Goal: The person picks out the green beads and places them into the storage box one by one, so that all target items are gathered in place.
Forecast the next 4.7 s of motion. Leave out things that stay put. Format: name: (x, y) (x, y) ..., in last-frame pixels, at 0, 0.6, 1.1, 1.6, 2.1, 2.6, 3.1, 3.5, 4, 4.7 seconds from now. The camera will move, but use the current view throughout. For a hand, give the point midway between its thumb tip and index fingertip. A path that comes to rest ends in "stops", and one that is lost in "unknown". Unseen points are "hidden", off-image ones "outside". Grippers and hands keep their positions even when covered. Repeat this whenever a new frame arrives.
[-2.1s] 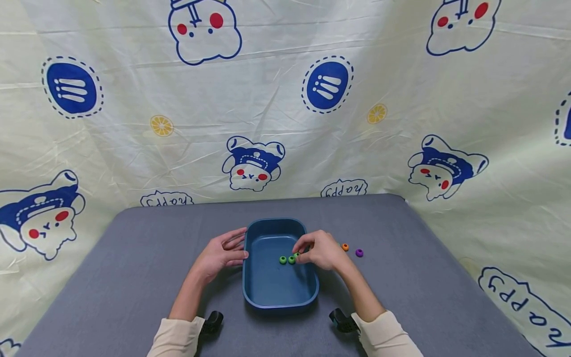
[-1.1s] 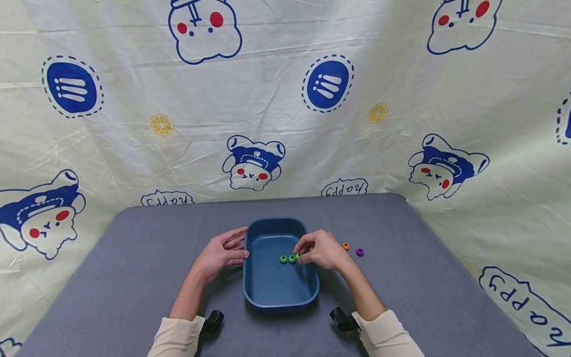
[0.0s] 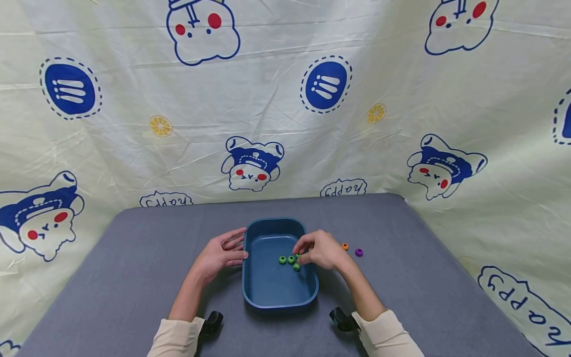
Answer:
green bead: hidden (342, 259) (342, 259) (342, 259) (341, 258) (342, 258) (332, 248) (318, 246) (305, 246) (299, 250)
right hand: (306, 255) (333, 241) (351, 251) (352, 258) (351, 259) (351, 258) (342, 249) (327, 246) (313, 246) (308, 249)

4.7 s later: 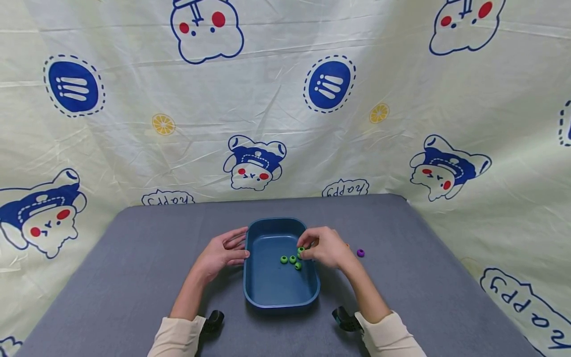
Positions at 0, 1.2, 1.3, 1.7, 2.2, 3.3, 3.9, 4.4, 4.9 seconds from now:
right hand: (309, 249) (310, 251) (310, 251) (310, 252) (309, 250) (344, 237) (346, 241) stops

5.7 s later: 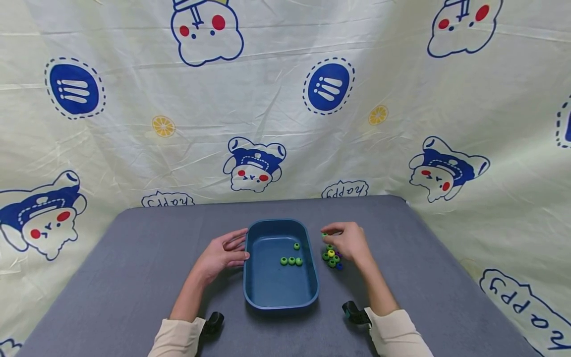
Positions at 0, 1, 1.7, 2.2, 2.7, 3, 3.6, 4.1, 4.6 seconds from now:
green bead: (325, 234) (297, 245) (292, 253) (291, 256) (291, 256) (291, 257) (291, 257) (290, 258) (293, 269)
right hand: (333, 233) (305, 245) (300, 251) (299, 254) unknown

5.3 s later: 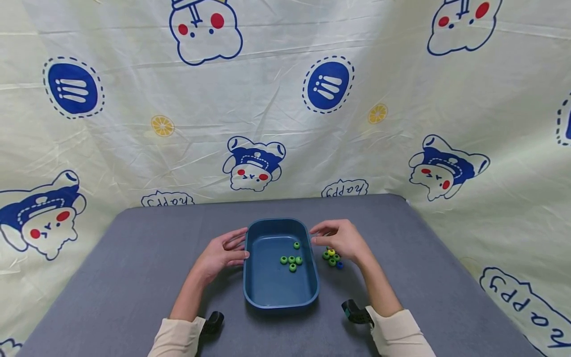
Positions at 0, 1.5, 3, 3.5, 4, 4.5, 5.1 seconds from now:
green bead: (329, 248) (329, 247) (327, 247) (321, 236) (310, 233) (296, 243) (285, 251)
right hand: (321, 236) (336, 241) (335, 242) (330, 234) (320, 232) (304, 241) (294, 250)

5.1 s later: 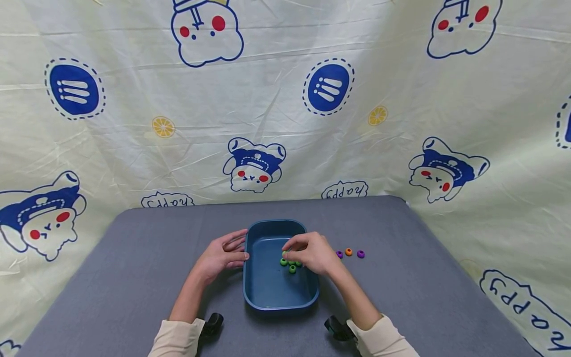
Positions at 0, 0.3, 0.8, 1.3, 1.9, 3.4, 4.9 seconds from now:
green bead: (285, 253) (284, 256) (284, 258) (284, 259) (284, 259) (257, 289) (257, 289)
right hand: (294, 252) (293, 254) (293, 257) (294, 258) (294, 258) (329, 235) (346, 257)

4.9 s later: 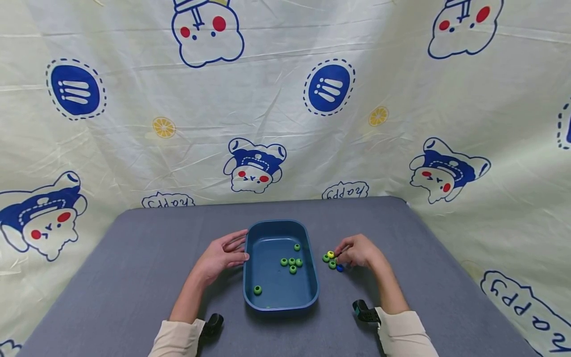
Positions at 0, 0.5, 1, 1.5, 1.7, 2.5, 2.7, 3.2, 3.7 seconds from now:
green bead: (337, 260) (337, 260) (336, 260) (330, 249) (325, 247) (304, 256) (299, 261) stops
right hand: (346, 258) (345, 259) (345, 259) (338, 249) (333, 247) (313, 255) (309, 258) (309, 262) (310, 265)

